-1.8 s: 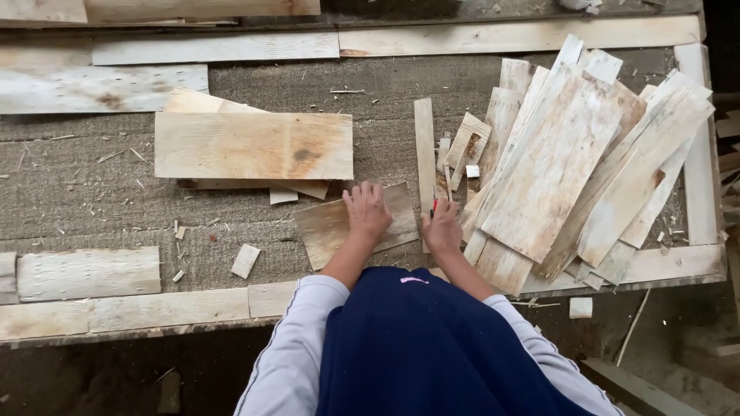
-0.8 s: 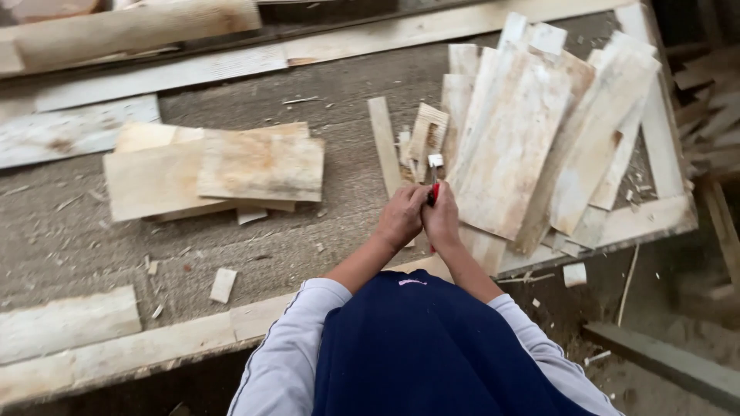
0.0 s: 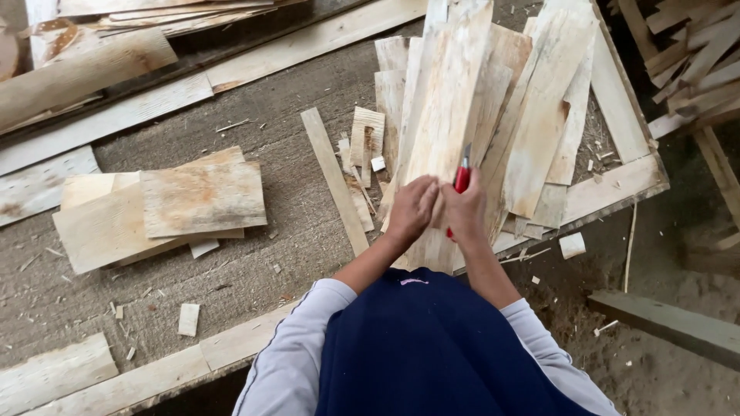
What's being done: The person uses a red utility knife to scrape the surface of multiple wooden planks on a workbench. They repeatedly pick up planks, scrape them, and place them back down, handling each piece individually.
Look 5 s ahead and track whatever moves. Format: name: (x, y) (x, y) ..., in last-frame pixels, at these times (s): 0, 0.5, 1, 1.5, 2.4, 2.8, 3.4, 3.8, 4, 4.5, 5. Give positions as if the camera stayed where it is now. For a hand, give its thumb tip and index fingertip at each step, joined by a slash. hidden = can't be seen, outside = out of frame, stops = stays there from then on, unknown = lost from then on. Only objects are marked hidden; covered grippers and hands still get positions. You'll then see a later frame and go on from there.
red utility knife: (461, 181) (388, 181) (351, 245) (364, 222) (339, 222) (333, 246) (332, 257) stops
narrow wooden guide strip: (335, 183) (335, 183) (335, 183) (335, 183) (311, 148) (303, 181) (305, 193) stops
pale plank with dark streaks: (445, 104) (339, 123) (301, 183) (267, 265) (267, 259) (262, 254) stops
left hand: (437, 186)/(440, 181) (324, 189)/(316, 170) (251, 203)/(261, 207) (271, 212)/(269, 225) (271, 213)/(263, 210) (276, 200)/(270, 211) (322, 229)/(304, 201) (322, 235)/(304, 202) stops
right hand: (442, 191)/(455, 179) (378, 191)/(387, 177) (329, 217)/(337, 208) (359, 233)/(368, 225) (315, 237)/(341, 212) (318, 256)/(337, 233) (326, 263)/(335, 234) stops

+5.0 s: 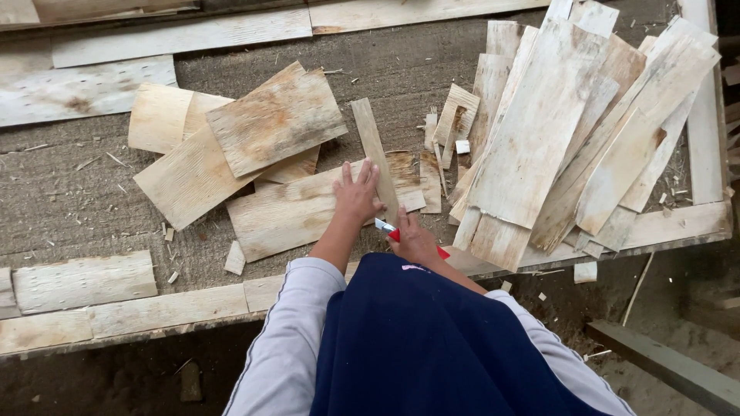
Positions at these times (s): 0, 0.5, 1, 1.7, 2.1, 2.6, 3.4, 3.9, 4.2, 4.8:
red utility knife: (394, 235) (394, 236) (397, 242) (431, 206) (407, 199) (389, 212) (408, 182) (388, 167) (387, 170) (404, 218)
right hand: (388, 241)/(402, 206) (386, 242)/(401, 206) (390, 249)/(401, 213) (416, 192)/(424, 183) (391, 209)/(404, 201) (383, 227)/(395, 204) (402, 184)/(407, 179) (379, 172)/(390, 173) (381, 173)/(392, 175) (401, 228)/(410, 230)

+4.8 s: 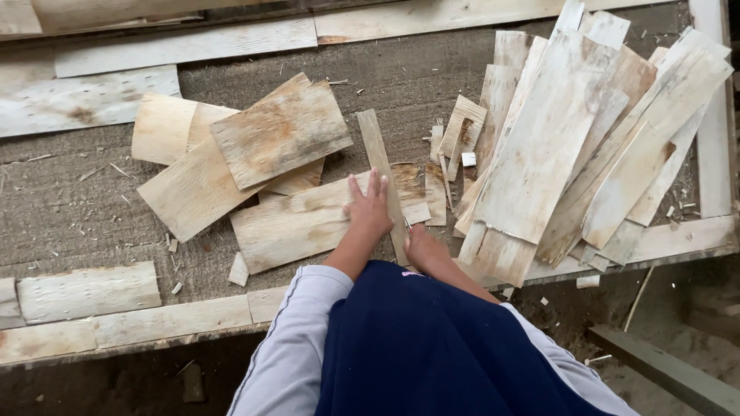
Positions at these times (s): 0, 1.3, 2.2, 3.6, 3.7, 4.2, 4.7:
red utility knife: (409, 229) (401, 197) (412, 240) (408, 224) (409, 227) (418, 249) (409, 214)
right hand: (405, 239)/(415, 240) (394, 202)/(403, 202) (411, 249)/(421, 250) (407, 233)/(417, 234) (408, 239)/(417, 240) (414, 256)/(426, 257) (405, 222)/(413, 222)

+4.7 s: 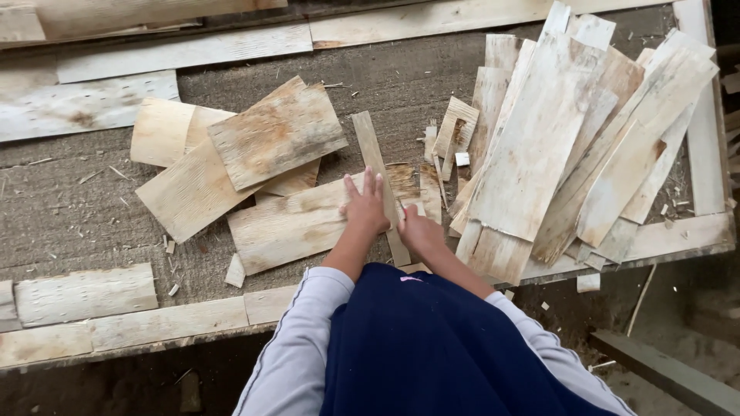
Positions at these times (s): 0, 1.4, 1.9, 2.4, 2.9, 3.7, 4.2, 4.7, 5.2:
red utility knife: (404, 213) (400, 192) (389, 181) (398, 225) (428, 216) (381, 204) (487, 202) (500, 195) (493, 204)
narrow wooden guide strip: (382, 188) (381, 188) (379, 184) (379, 184) (408, 154) (413, 158) stops
pale plank with dark streaks: (317, 220) (310, 223) (308, 224) (309, 225) (314, 225) (255, 142) (241, 133) stops
pale plank with ragged end: (536, 136) (536, 136) (536, 136) (536, 136) (536, 136) (536, 136) (533, 142) (541, 139) (478, 90)
small stained wood offcut: hidden (413, 178) (420, 181) (428, 174) stops
left hand: (389, 229)/(378, 180) (388, 229)/(378, 180) (389, 227)/(378, 179) (377, 217)/(372, 176) (359, 198)/(360, 161) (366, 193)/(368, 168) (460, 216)/(469, 195) (493, 191)/(496, 201) (449, 149)/(456, 150)
right hand: (400, 220)/(408, 221) (389, 196)/(402, 198) (384, 192)/(395, 192) (385, 247)/(401, 231) (411, 213)/(429, 205) (357, 193)/(366, 180) (475, 210)/(491, 200) (484, 198)/(501, 195) (467, 210)/(475, 192)

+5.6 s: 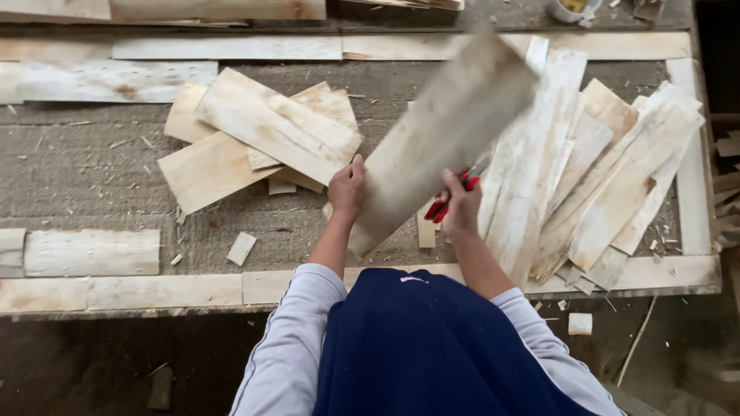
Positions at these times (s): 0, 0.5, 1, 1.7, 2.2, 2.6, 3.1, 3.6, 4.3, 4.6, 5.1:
red utility knife: (454, 195) (437, 224) (427, 215) (408, 240) (403, 246) (411, 250) (411, 254) (410, 257) (415, 237) (420, 206) (399, 181)
narrow wooden guide strip: (425, 231) (425, 231) (422, 158) (401, 163) (395, 175) (390, 176) (390, 178) (390, 179) (391, 186) (391, 184) (387, 176)
pale plank with ragged end: (434, 141) (332, 229) (315, 204) (323, 212) stops
left hand: (362, 159)/(364, 180) (350, 180)/(344, 194) (343, 162)/(335, 169) (364, 174)/(352, 179) (370, 186)/(368, 173) (393, 219)/(389, 186) (393, 219)/(387, 186) (391, 218)/(387, 186) (391, 218)/(386, 186) (389, 220)/(385, 185) (389, 224)/(385, 184)
right hand: (446, 172)/(452, 173) (423, 223)/(431, 225) (419, 222)/(435, 213) (398, 240)/(417, 219) (395, 249)/(414, 220) (390, 249)/(408, 220) (390, 254)/(408, 222) (390, 256)/(407, 224) (406, 244)/(414, 233) (413, 211)/(421, 206) (390, 187)/(401, 184)

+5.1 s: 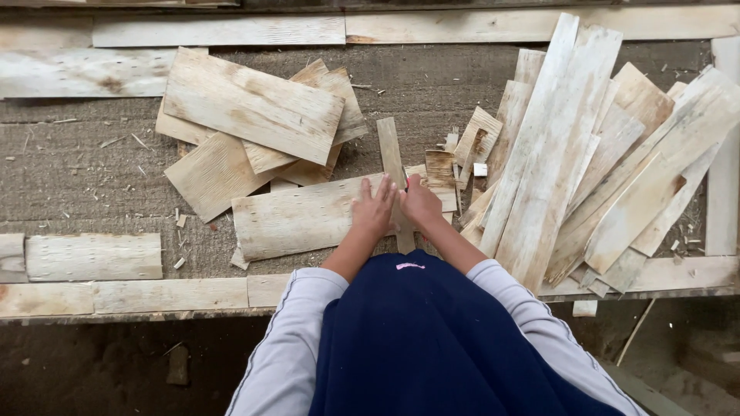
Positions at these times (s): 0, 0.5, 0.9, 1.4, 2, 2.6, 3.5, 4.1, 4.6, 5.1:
red utility knife: (407, 185) (408, 191) (413, 217) (419, 246) (408, 184) (409, 200) (422, 215) (406, 188) (416, 232) (420, 248)
right hand: (398, 192)/(409, 188) (399, 194)/(410, 190) (410, 230)/(418, 228) (412, 264)/(423, 260) (400, 188)/(412, 185) (405, 208)/(414, 207) (411, 226)/(421, 224) (400, 195)/(410, 192) (413, 246)/(420, 245) (417, 260)/(426, 259)

